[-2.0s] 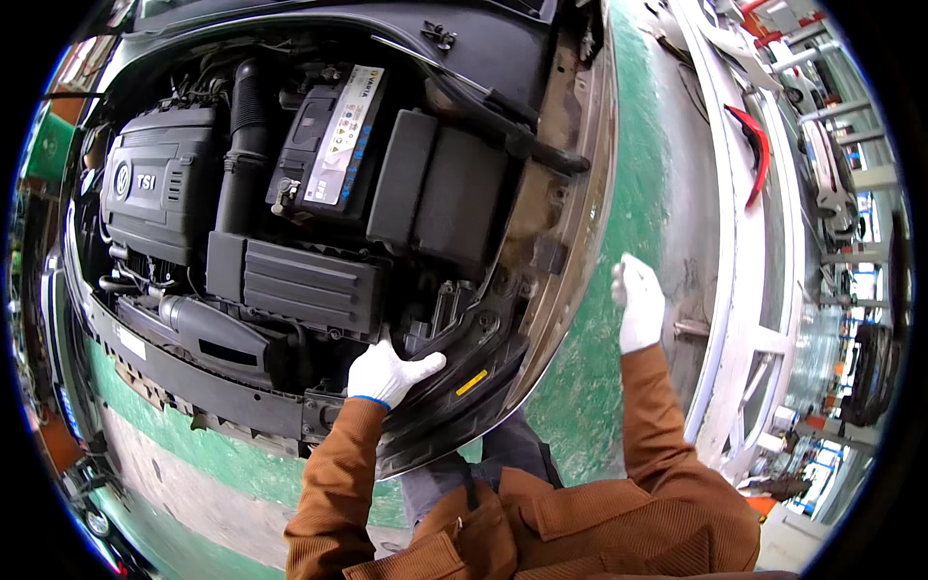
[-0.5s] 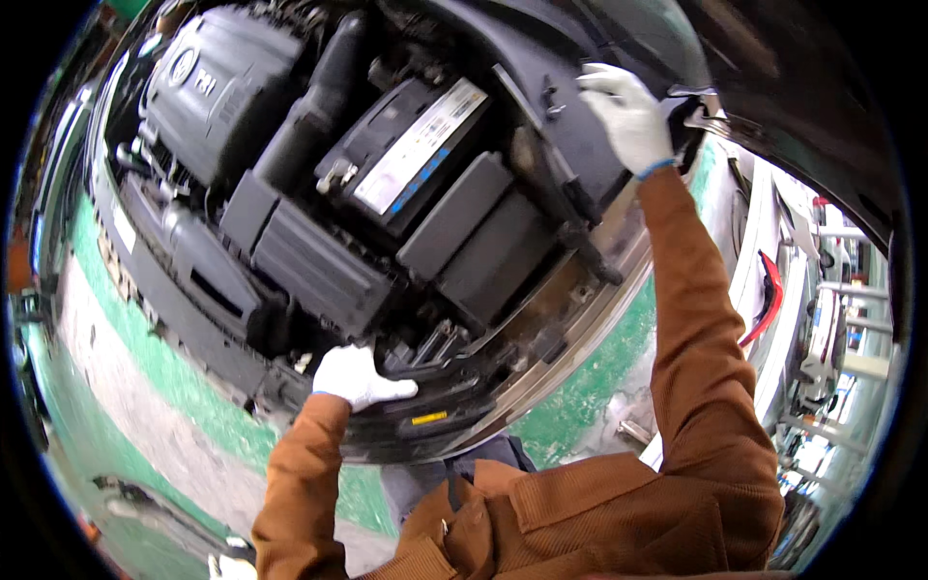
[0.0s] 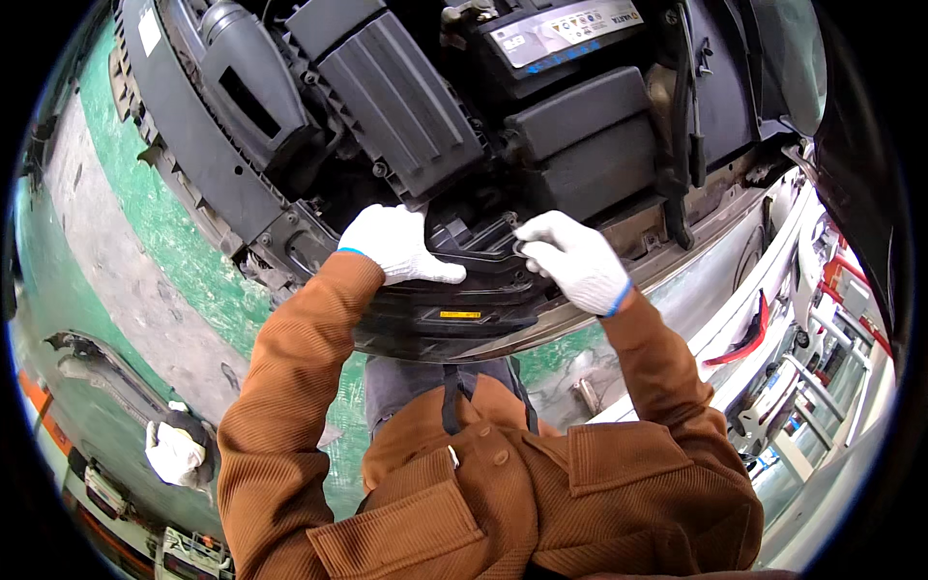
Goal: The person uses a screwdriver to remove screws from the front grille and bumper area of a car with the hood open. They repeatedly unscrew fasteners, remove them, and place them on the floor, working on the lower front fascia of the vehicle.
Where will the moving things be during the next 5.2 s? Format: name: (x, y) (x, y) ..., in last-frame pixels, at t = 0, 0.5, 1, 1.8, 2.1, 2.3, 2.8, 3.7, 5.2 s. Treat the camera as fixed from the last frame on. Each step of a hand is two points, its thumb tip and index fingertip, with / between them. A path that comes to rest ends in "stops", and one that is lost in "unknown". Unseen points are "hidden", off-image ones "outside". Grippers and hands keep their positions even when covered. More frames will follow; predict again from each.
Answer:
long screwdriver with black handle: (695, 101) (695, 101) (695, 101) (695, 101) (695, 101) (695, 101) (695, 101) (533, 265) (534, 249)
left hand: (461, 280)/(400, 241) (466, 276)/(428, 249) (469, 277)/(433, 249) (467, 277)/(424, 246) (465, 277)/(422, 245) (463, 279)/(419, 245) (461, 273)/(410, 233) (468, 281)/(413, 247) (468, 283)/(423, 250)
right hand: (534, 248)/(526, 241) (510, 194)/(510, 193) (525, 190)/(524, 187) (489, 185)/(481, 176) (497, 185)/(487, 178) (494, 186)/(485, 179) (633, 165)/(636, 143) (586, 291)/(579, 261) (595, 267)/(599, 235)

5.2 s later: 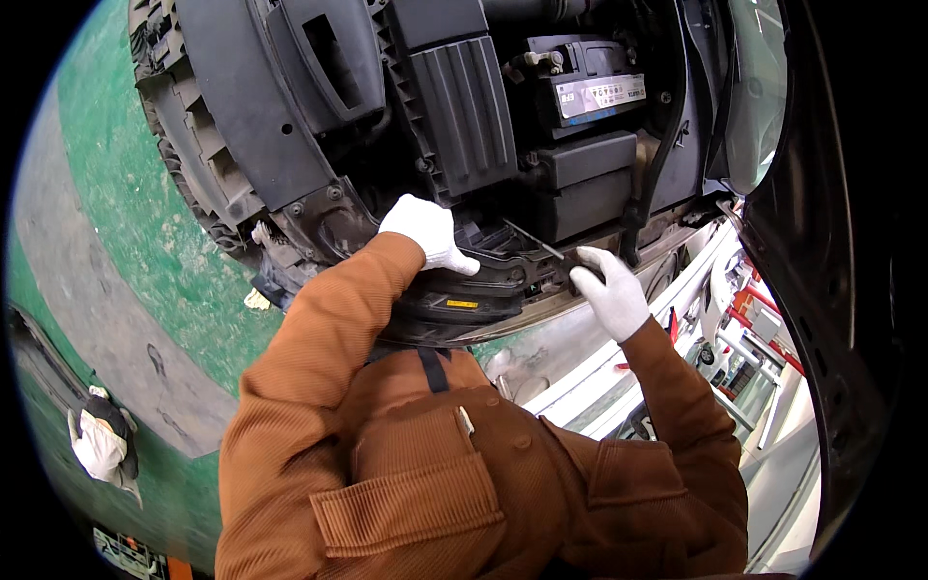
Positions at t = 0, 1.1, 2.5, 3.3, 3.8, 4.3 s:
right hand: (581, 272)/(585, 249) (577, 264)/(582, 244) (571, 266)/(571, 244) (565, 268)/(569, 238) (572, 260)/(574, 236) (572, 255)/(579, 234)

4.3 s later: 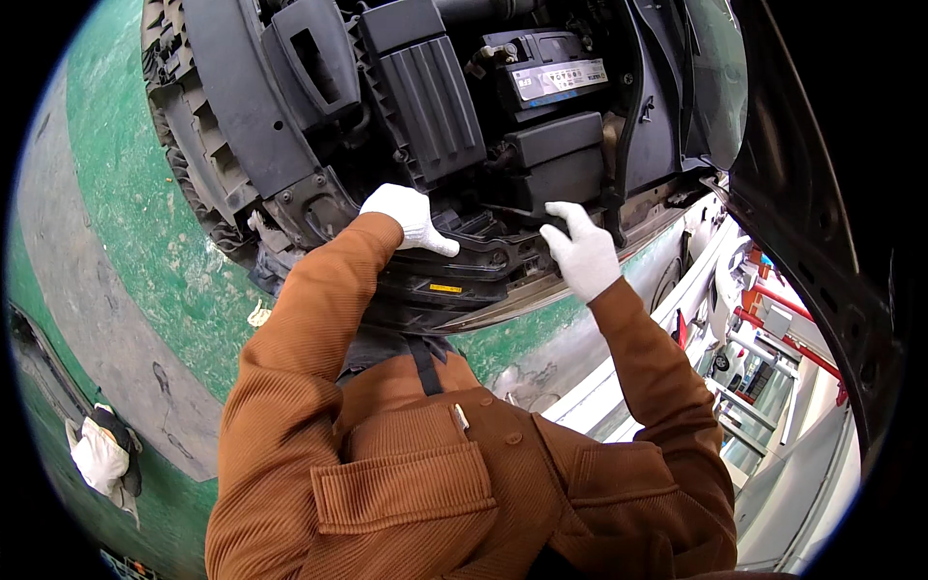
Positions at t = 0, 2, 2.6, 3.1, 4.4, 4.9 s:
long screwdriver with black handle: (535, 216) (378, 368) (378, 371) (389, 369) (393, 420) (418, 408)
left hand: (457, 257)/(401, 231) (444, 248)/(398, 208) (430, 231)/(416, 201) (266, 235)/(270, 226) (631, 94)/(629, 79) (625, 88)/(624, 81)
right hand: (545, 227)/(552, 209) (391, 327)/(393, 316) (406, 325)/(408, 322) (409, 322)/(410, 324) (428, 412)/(425, 410) (451, 393)/(448, 394)

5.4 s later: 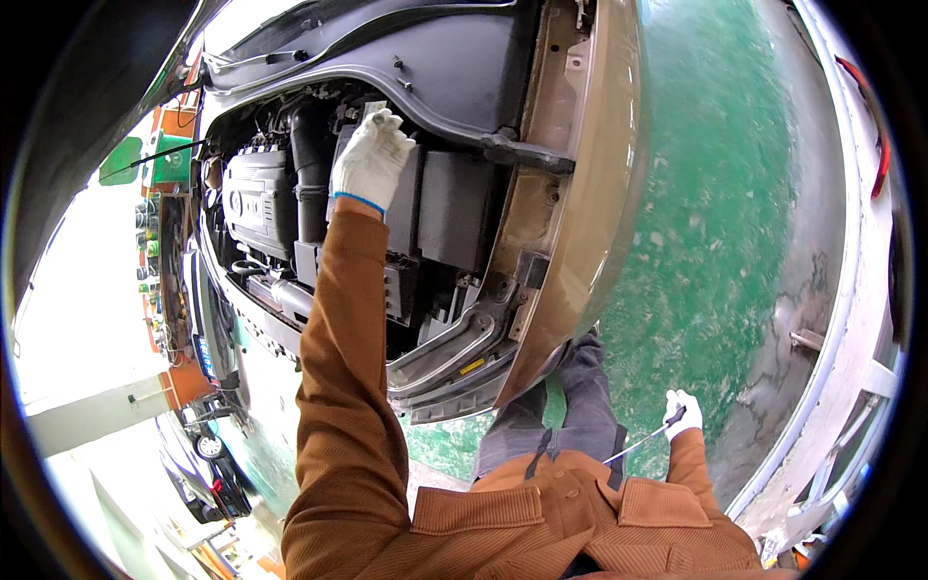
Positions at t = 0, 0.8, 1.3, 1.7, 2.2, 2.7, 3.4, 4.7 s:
long screwdriver with black handle: (651, 435) (639, 441) (662, 475) (667, 456) (735, 282) (461, 57) (454, 47) (441, 75)
left hand: (365, 122)/(381, 116) (365, 139)/(370, 143) (370, 45)/(369, 46) (350, 93)/(338, 82) (455, 324)/(447, 317) (458, 317)/(455, 324) (465, 310)/(467, 318) (461, 322)/(457, 326)
right hand: (682, 391)/(679, 391) (667, 398)/(663, 400) (691, 440)/(689, 441) (690, 413)/(689, 414) (727, 213)/(714, 212) (467, 64)/(456, 46) (468, 53)/(467, 38) (443, 80)/(444, 66)

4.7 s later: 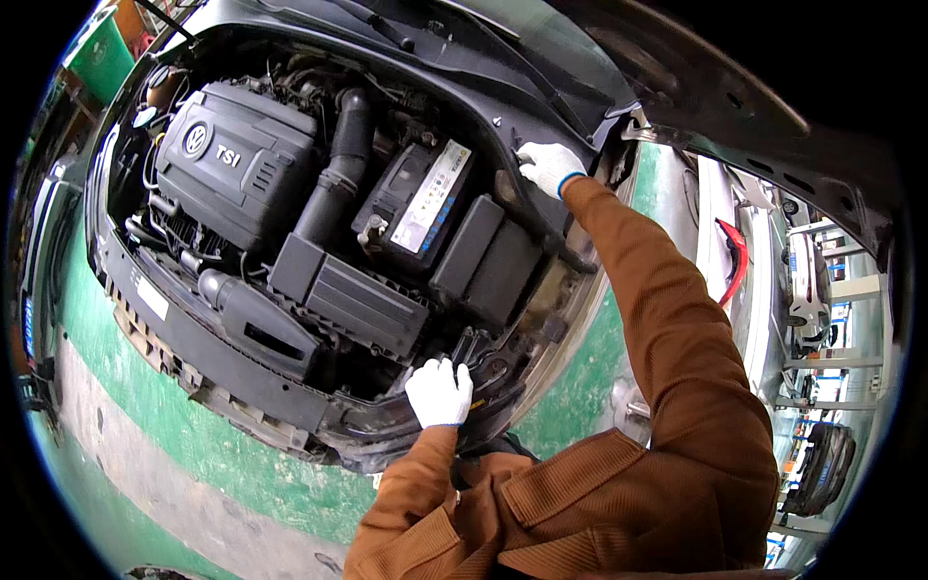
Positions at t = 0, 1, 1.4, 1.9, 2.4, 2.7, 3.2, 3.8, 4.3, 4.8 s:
long screwdriver with black handle: (519, 159) (556, 464) hidden hidden hidden hidden hidden hidden hidden hidden
left hand: (461, 366)/(449, 370) (427, 429)/(423, 415) (300, 540)/(309, 533) (196, 514)/(201, 506) (82, 408)/(89, 406) (55, 305)/(55, 310) (89, 205)/(87, 213) (106, 196)/(111, 199) (106, 196)/(111, 198) (91, 251)/(100, 250)
right hand: (523, 166)/(521, 154) (517, 430)/(520, 429) (309, 551)/(310, 539) (232, 490)/(240, 481) (168, 325)/(183, 322) (168, 315)/(197, 307) (172, 337)/(209, 330) (165, 344)/(192, 348) (163, 340)/(191, 342) (155, 314)/(179, 303)

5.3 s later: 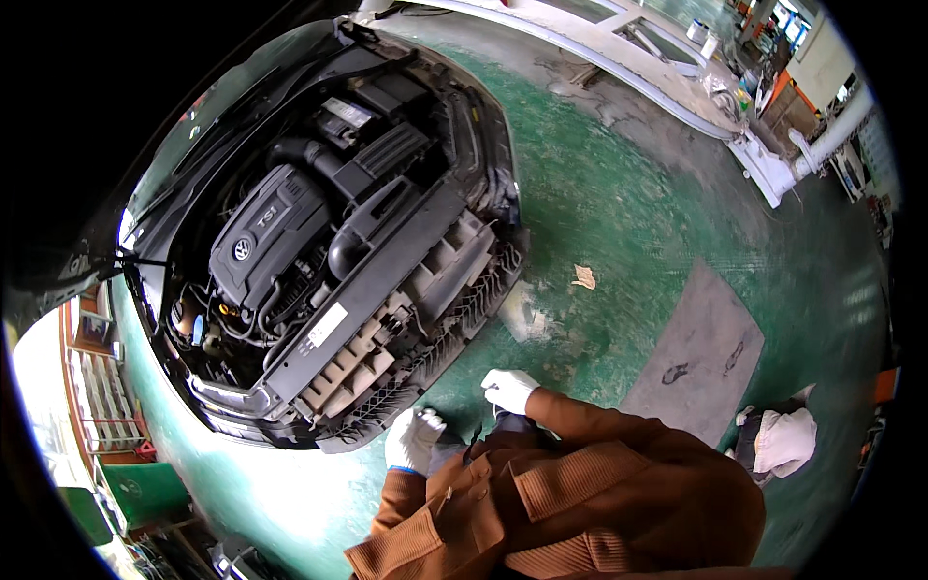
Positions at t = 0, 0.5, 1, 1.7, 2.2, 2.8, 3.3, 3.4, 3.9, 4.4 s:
long screwdriver with black handle: (494, 409) hidden hidden hidden hidden (566, 61) (569, 45) (571, 46) (557, 56) (552, 61)
small metal screw: hidden hidden hidden hidden hidden (543, 106) (547, 88) (552, 88) (549, 90) (519, 87)
left hand: (408, 413)/(418, 411) (493, 295)/(493, 298) (443, 114)/(441, 112) (430, 100)/(426, 100) (430, 101)/(435, 106) (537, 106)/(531, 105) (545, 89)/(539, 89) (550, 87)/(545, 89) (548, 91)/(538, 93) (510, 85)/(501, 90)
right hand: (486, 393)/(485, 384) (552, 327)/(551, 321) (652, 323)/(652, 330) (632, 222)/(634, 225) (610, 183)/(608, 183) (577, 26)/(567, 16) (576, 14)/(567, 4) (576, 16)/(568, 7) (552, 24)/(545, 25) (555, 51)/(538, 70)

